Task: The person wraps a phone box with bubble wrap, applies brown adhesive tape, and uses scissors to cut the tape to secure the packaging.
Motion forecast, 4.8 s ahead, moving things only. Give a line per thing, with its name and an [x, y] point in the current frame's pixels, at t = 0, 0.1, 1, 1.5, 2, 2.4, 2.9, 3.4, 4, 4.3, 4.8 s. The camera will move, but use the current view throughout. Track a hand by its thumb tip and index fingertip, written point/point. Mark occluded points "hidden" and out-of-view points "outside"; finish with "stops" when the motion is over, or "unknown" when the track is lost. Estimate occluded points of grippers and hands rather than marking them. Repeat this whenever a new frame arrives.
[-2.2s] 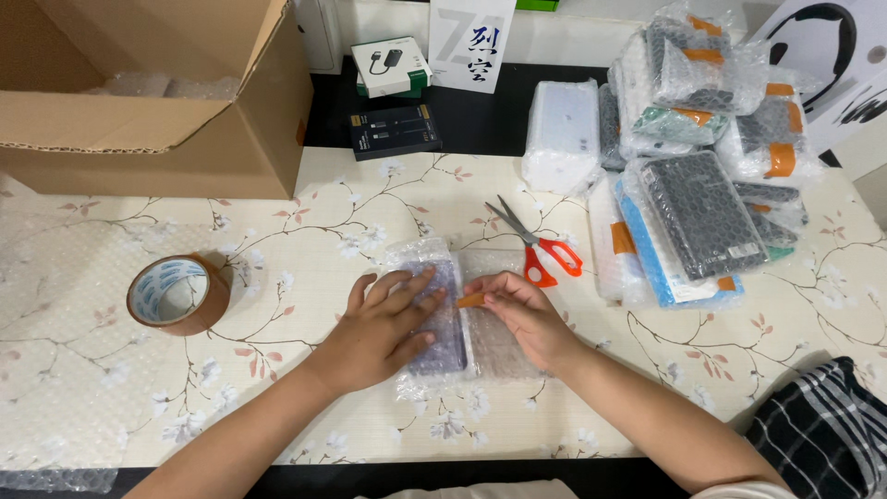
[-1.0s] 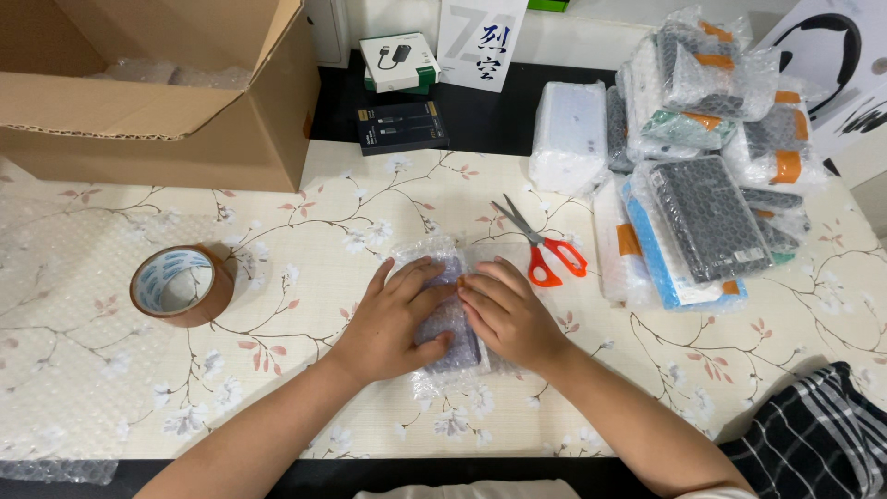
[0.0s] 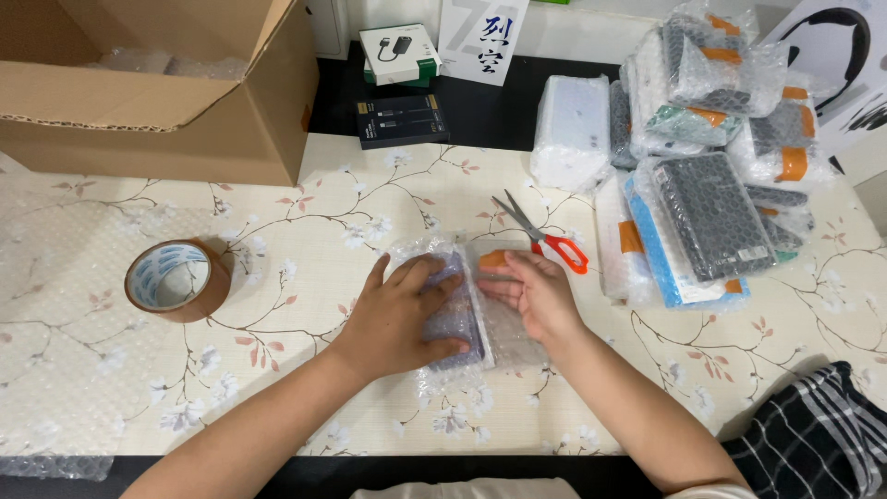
piece of brown tape: [492, 259] [494, 257] [497, 255] [461, 307] [461, 294] [458, 296] [457, 297] [460, 297] [464, 298] [465, 300] [464, 309]
right hand: [506, 251]/[499, 257] [508, 251]/[502, 246] [508, 255]/[506, 244] [474, 305]/[468, 295] [472, 300]/[465, 289] [473, 302]/[460, 297] [483, 307]/[462, 301] [465, 337]/[447, 304] [478, 299]/[484, 296] [478, 297]/[486, 299] [469, 327]/[455, 308]

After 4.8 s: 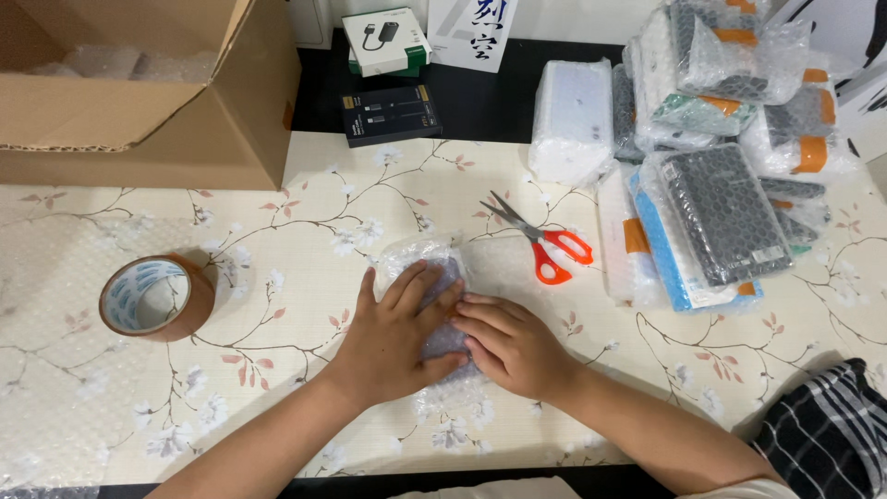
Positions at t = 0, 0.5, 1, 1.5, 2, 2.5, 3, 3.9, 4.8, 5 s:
bubble-wrapped purple phone box: [442, 323] [443, 346] [422, 349] [440, 327] [441, 328] [439, 342] [431, 315] [431, 357] [447, 386] [447, 386]
roll of brown tape: [157, 298] [157, 298] [157, 298] [157, 298] [157, 298] [157, 298] [157, 298] [169, 281] [410, 306] [414, 317]
piece of brown tape: [461, 317] [460, 329] [423, 324] [439, 308] [439, 308] [440, 328] [432, 302] [423, 328] [433, 372] [433, 372]
left hand: [463, 360]/[462, 286] [486, 392]/[449, 306] [400, 307]/[377, 281] [401, 285]/[386, 249] [399, 350]/[404, 284] [394, 369]/[399, 336] [420, 387]/[404, 341] [208, 282]/[126, 231] [422, 350]/[420, 245] [429, 370]/[424, 249]
right hand: [466, 338]/[451, 319] [530, 369]/[548, 396] [492, 307]/[505, 280] [479, 270]/[474, 250] [486, 299]/[497, 260] [482, 389]/[471, 331] [492, 333]/[472, 288] [476, 366]/[442, 329] [447, 281]/[445, 281] [463, 279]/[452, 284]

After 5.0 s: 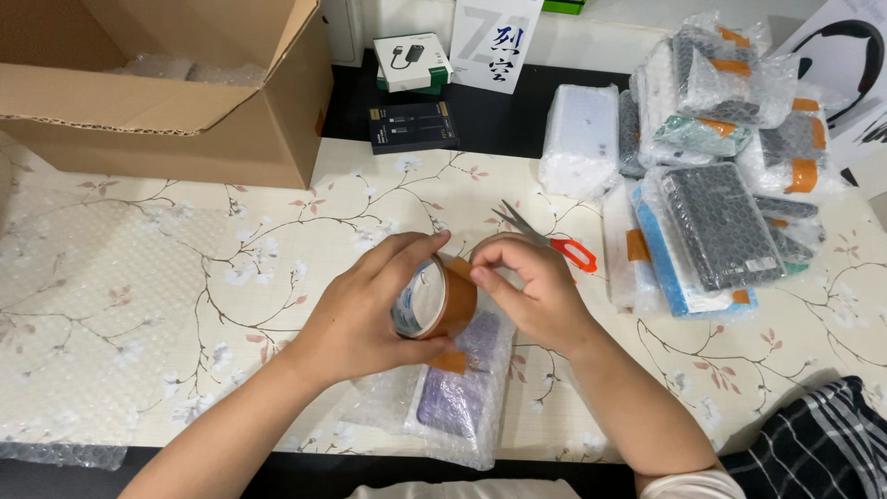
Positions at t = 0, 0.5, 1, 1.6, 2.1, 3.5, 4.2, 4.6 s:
roll of brown tape: [434, 297] [421, 263] [415, 249] stops
orange-handled scissors: [547, 243] [547, 243] [547, 243] [547, 243] [543, 241] [473, 225] [473, 234] [507, 215]
piece of brown tape: hidden hidden hidden hidden hidden [428, 217] [411, 191] [399, 189]
left hand: [445, 347]/[447, 235] [419, 314]/[415, 184] [430, 249]/[420, 212] [417, 224]/[420, 214] [422, 224]/[422, 218] [425, 227]/[422, 214] [405, 196]/[411, 189] [399, 199]/[388, 184]
right hand: [479, 266]/[469, 270] [466, 214]/[462, 213] [431, 202]/[429, 204] [502, 220]/[506, 202] [546, 275]/[577, 251] [507, 250]/[495, 216] [502, 277]/[498, 220] [508, 253]/[537, 221]

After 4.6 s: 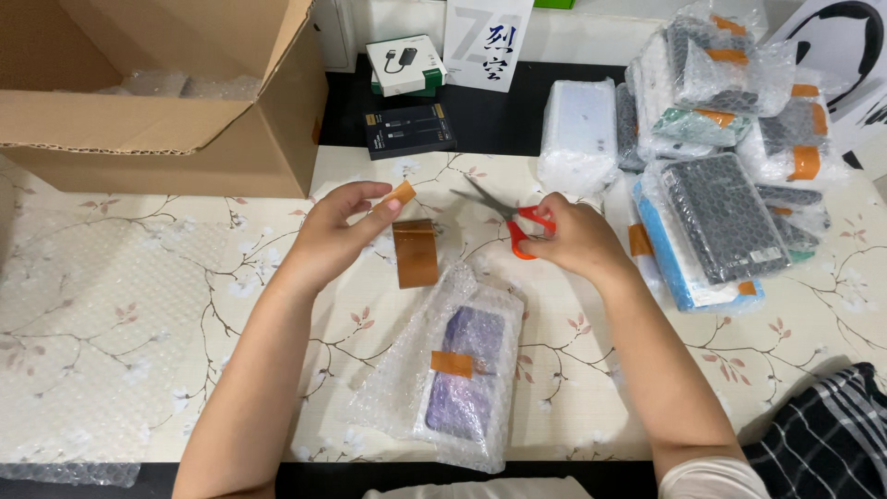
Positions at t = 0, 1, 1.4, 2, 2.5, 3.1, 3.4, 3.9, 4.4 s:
bubble-wrapped purple phone box: [466, 371] [466, 374] [481, 353] [478, 345] [482, 338] stops
piece of brown tape: [401, 194] [372, 342] [483, 427] [466, 409] [471, 405] [471, 408] [511, 325] [485, 342] [484, 347]
left hand: [401, 205]/[389, 189] [370, 352]/[433, 326] [496, 427]/[478, 331] [462, 418]/[475, 336] [487, 409]/[475, 347] [488, 412]/[472, 342] [482, 392]/[473, 347] [481, 392]/[474, 349] [484, 388]/[478, 336]
right hand: [513, 253]/[541, 219] [462, 408]/[450, 378] [468, 381]/[488, 324] [511, 377]/[508, 341] [501, 368]/[520, 348] [488, 419]/[494, 415] [524, 333]/[524, 331] [490, 359]/[487, 352] [490, 367]/[483, 359]

